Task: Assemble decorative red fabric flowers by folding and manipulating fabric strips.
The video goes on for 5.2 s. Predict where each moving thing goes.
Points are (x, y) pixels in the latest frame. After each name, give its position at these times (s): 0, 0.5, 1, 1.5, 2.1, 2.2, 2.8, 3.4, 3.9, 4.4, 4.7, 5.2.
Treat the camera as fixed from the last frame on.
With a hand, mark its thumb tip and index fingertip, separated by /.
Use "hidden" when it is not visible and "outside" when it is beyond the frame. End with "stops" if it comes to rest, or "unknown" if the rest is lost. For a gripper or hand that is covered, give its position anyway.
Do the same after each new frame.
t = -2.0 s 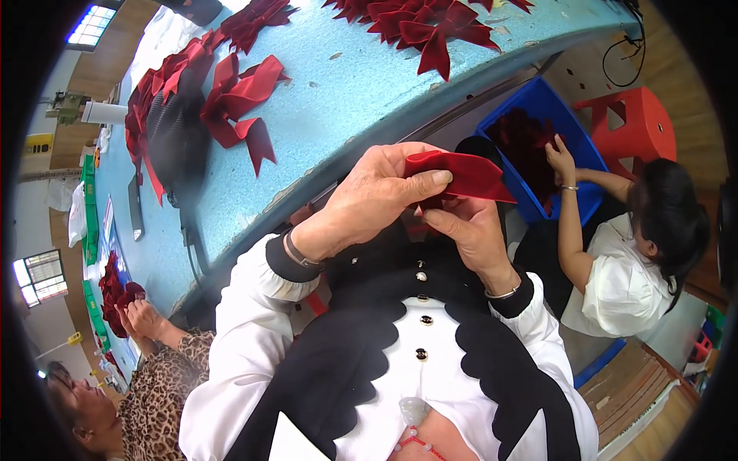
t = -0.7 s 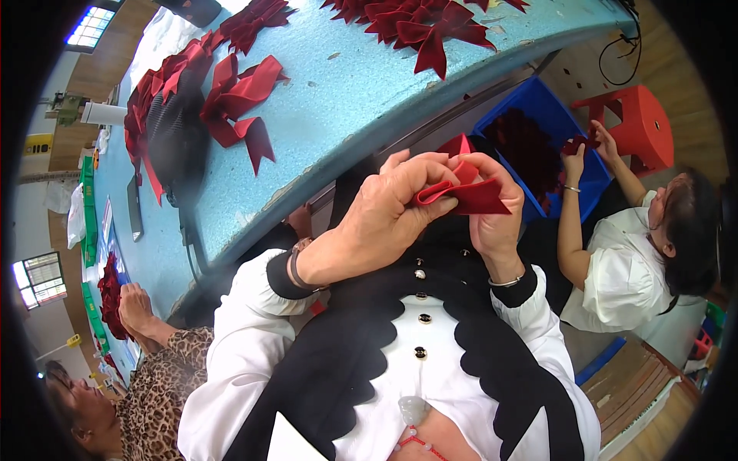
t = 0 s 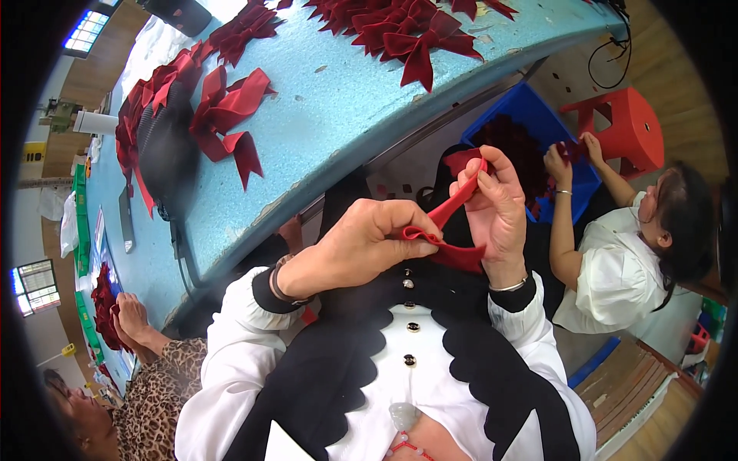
red velvet ribbon: (447, 219) (440, 228) (441, 243) (498, 255) (493, 247) (496, 241) (520, 227) (546, 239) (525, 217) (457, 210) (437, 208) (402, 192)
left hand: (429, 248)/(434, 240) (424, 263)/(427, 255) (421, 257)/(431, 249) (477, 264)/(496, 257) (467, 266)/(484, 263) (475, 262)/(489, 256) (501, 252)/(508, 243) (521, 260)/(529, 253) (504, 232)/(524, 226) (441, 227)/(440, 216) (422, 223)/(420, 216) (385, 198)/(385, 187)
right hand: (487, 176)/(484, 147) (501, 158)/(494, 135) (485, 179)/(472, 175) (507, 229)/(490, 228) (510, 254)/(502, 248) (511, 249)/(505, 243) (526, 233)/(530, 224) (555, 260)/(555, 242) (529, 219)/(523, 208) (463, 198)/(470, 190) (450, 203)/(468, 194) (428, 198)/(433, 194)

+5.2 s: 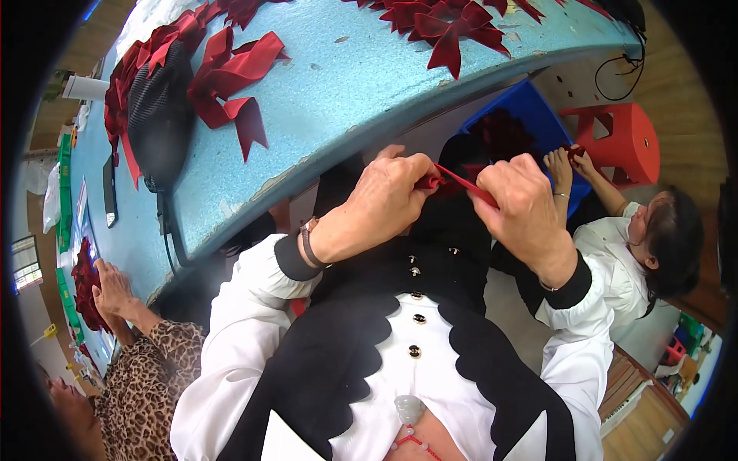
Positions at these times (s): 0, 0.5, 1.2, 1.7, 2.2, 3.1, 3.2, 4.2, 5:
red velvet ribbon: (452, 182) (455, 172) (497, 170) (508, 187) (483, 181) (501, 190) (502, 189) (502, 202) (498, 207)
left hand: (429, 185)/(430, 174) (438, 168)/(441, 163) (488, 162)/(493, 162) (480, 188)/(479, 185) (459, 180)/(455, 182) (483, 163)/(493, 177) (487, 166)/(496, 179) (505, 207)/(513, 199) (494, 220)/(488, 223)
right hand: (479, 191)/(490, 188) (469, 204)/(471, 193) (495, 214)/(505, 203) (524, 174)/(530, 165) (510, 189)/(515, 182) (492, 232)/(496, 220) (493, 232)/(496, 220) (511, 178)/(477, 176) (511, 186)/(496, 187)

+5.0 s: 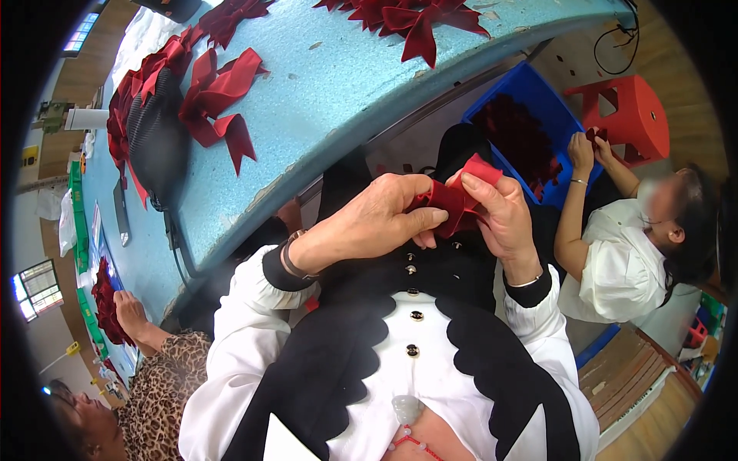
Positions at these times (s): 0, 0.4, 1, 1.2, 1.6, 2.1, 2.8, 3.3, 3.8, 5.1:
red velvet ribbon: (454, 202) (472, 209) (498, 220) (499, 223) (488, 226) (477, 237) (465, 201) (440, 194) (409, 171) (443, 178)
left hand: (447, 217)/(444, 220) (453, 236)/(442, 238) (477, 260)/(477, 244) (479, 259)/(481, 247) (464, 273)/(473, 261) (464, 276)/(464, 267) (440, 226)/(437, 215) (412, 218)/(414, 212) (379, 178)/(387, 172) (420, 173)/(432, 159)
right hand: (470, 177)/(453, 180) (485, 182)/(469, 182) (500, 192)/(489, 190) (506, 191)/(493, 191) (494, 185)/(481, 187) (467, 185)/(457, 189) (488, 179)/(475, 173) (456, 166)/(444, 160) (393, 194)/(383, 180) (495, 211)/(490, 189)

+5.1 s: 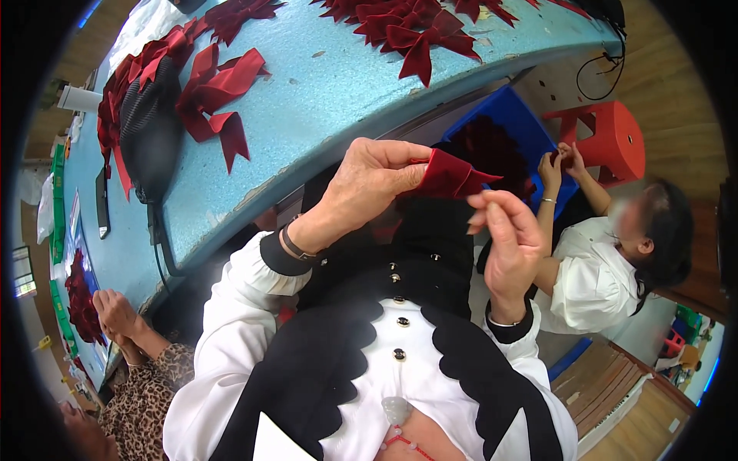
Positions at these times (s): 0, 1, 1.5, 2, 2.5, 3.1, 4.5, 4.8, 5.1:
red velvet ribbon: (450, 176) (458, 174) (450, 194) (444, 201) (446, 195) (451, 193) (443, 187) stops
left hand: (431, 170)/(440, 159) (443, 170)/(451, 161) (433, 181)/(444, 172) (430, 191)/(440, 181) (427, 185)/(437, 177) (435, 186)/(445, 176) (419, 207)/(417, 183) (418, 211)/(421, 188) (413, 217)/(425, 199)
right hand: (493, 206)/(489, 188) (472, 192)/(465, 176) (511, 200)/(508, 186) (465, 213)/(464, 194) (473, 200)/(462, 186) (456, 205)/(457, 187) unknown

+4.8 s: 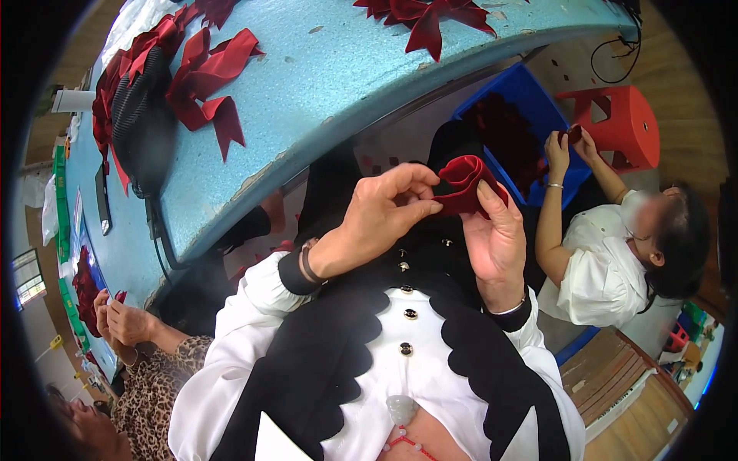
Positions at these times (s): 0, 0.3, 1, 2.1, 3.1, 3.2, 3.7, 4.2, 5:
red velvet ribbon: (465, 184) (465, 184) (468, 193) (467, 199) (458, 192) (455, 192) (450, 188) (458, 183) (464, 176)
left hand: (433, 208)/(437, 181) (427, 217)/(443, 197) (447, 225)/(468, 212) (443, 213)/(455, 196) (432, 207)/(455, 196) (422, 207)/(443, 198) (405, 199)/(420, 186) (413, 201)/(432, 187) (428, 196)/(436, 176)

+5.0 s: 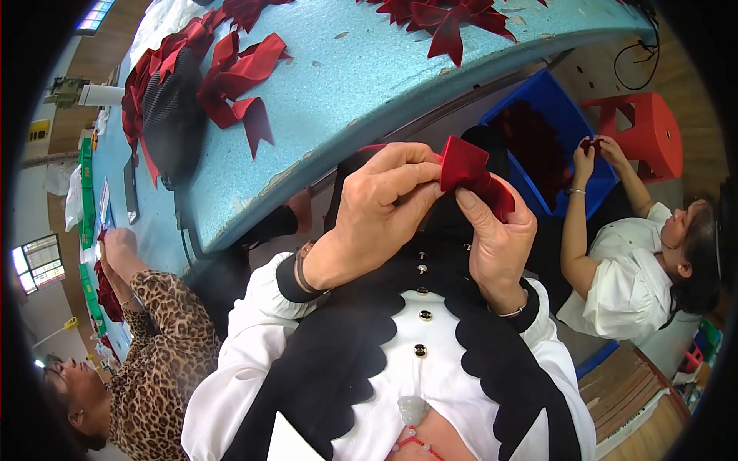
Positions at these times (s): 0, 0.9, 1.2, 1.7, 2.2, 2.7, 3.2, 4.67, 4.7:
red velvet ribbon: (468, 171) (461, 177) (457, 175) (449, 176) (449, 178) (445, 173) (437, 173) (444, 185) (443, 185)
left hand: (434, 189)/(440, 170) (435, 202)/(443, 181) (428, 188)/(431, 173) (410, 180)/(412, 165) (414, 179)/(409, 165) (429, 179)/(415, 162) (419, 183)/(407, 163) (428, 211)/(433, 180) (429, 211)/(434, 181)
right hand: (460, 196)/(471, 170) (456, 195)/(462, 179) (453, 193)/(460, 174) (453, 191)/(458, 172) (453, 196)/(459, 174) (450, 195)/(457, 173) (443, 195)/(450, 172) (443, 201)/(452, 176) (442, 201)/(451, 176)

